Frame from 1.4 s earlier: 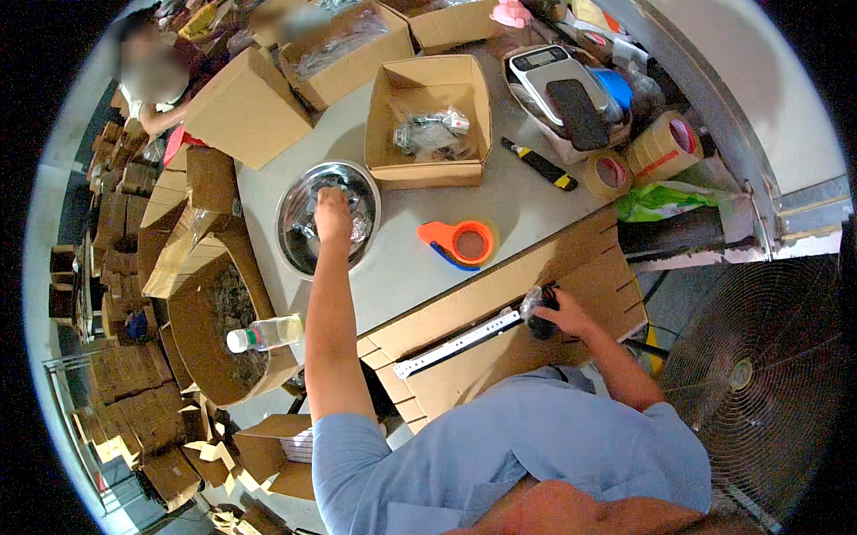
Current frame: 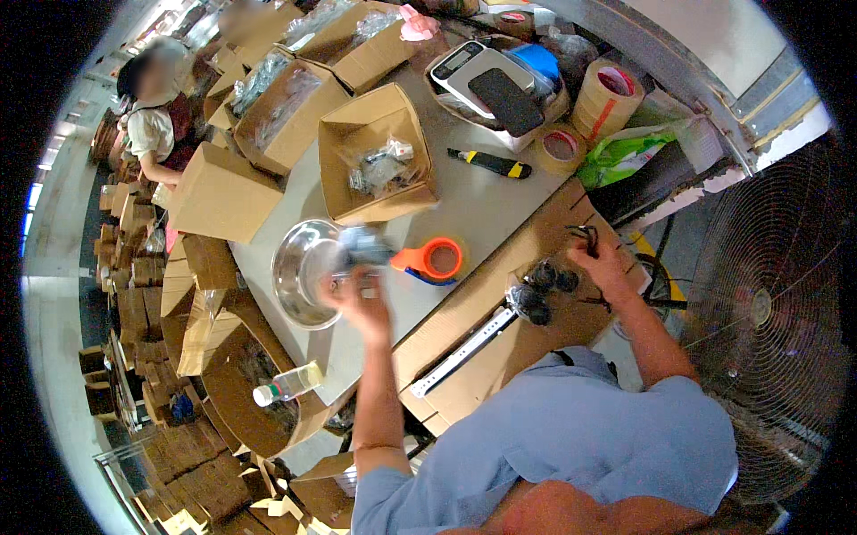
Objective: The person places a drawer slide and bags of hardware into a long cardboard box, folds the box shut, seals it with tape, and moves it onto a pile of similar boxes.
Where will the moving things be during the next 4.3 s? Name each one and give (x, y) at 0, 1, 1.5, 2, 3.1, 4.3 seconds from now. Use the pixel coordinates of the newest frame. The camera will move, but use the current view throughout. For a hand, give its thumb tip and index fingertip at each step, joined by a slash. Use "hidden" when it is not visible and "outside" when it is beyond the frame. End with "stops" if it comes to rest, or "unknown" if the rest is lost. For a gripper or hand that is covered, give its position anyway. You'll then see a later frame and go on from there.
long cardboard box: (506, 318) (506, 318) (497, 326) (493, 325) (454, 372) (490, 333)
bag of black hardware: (362, 250) (576, 243) (573, 245) (568, 253) hidden hidden
small bag of metal screws: hidden (333, 288) (333, 288) (333, 288) (330, 273) (525, 339)
left hand: (361, 276)/(352, 271) (504, 398)/(511, 362) (492, 397)/(498, 369) (492, 387)/(480, 363) (487, 376)/(480, 358) (524, 373)/(518, 333)
right hand: (571, 252)/(576, 236) (597, 231)/(601, 233) (582, 242)/(593, 221) (549, 293)/(536, 283) (350, 275)/(334, 269) (435, 183)/(423, 177)

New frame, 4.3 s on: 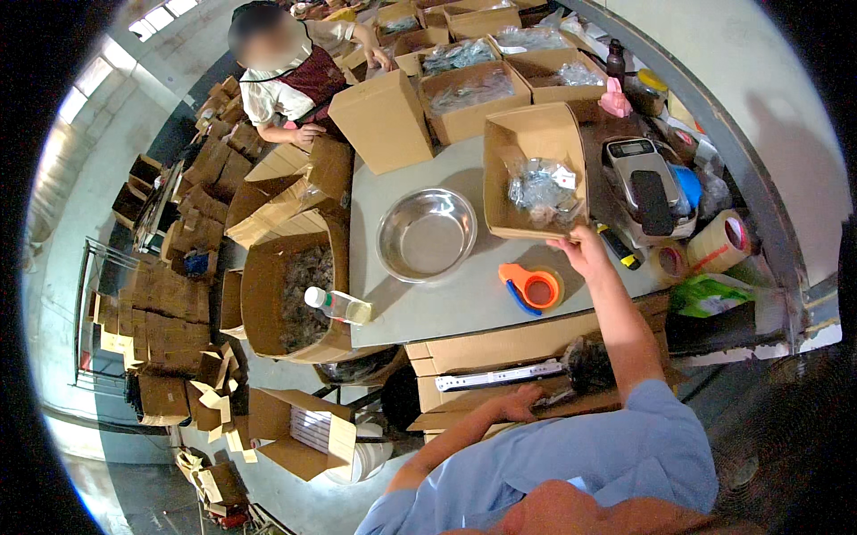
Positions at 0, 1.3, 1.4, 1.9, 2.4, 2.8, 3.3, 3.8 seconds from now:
long cardboard box: (529, 374) (538, 413) (533, 380) (538, 374) stops
small open cardboard box: (534, 171) (488, 391) (510, 333) (543, 183) (536, 184) stops
clear bags of metal hardware: (542, 189) (530, 379) (528, 392) (521, 392) (510, 395) (512, 393) (508, 391) (501, 390)
left hand: (535, 424)/(550, 389) (505, 410)/(493, 384) (509, 412)/(499, 387) (516, 421)/(507, 396) (486, 404)/(487, 403) (489, 406)/(485, 388) (498, 409)/(489, 380) (522, 422)/(542, 392)
right hand: (571, 229)/(563, 219) (568, 412)/(585, 363) (589, 380)/(617, 323) (584, 201)/(577, 205) (560, 405)/(552, 390) (584, 391)/(578, 382) (552, 397)/(534, 391) (577, 348)/(587, 308)

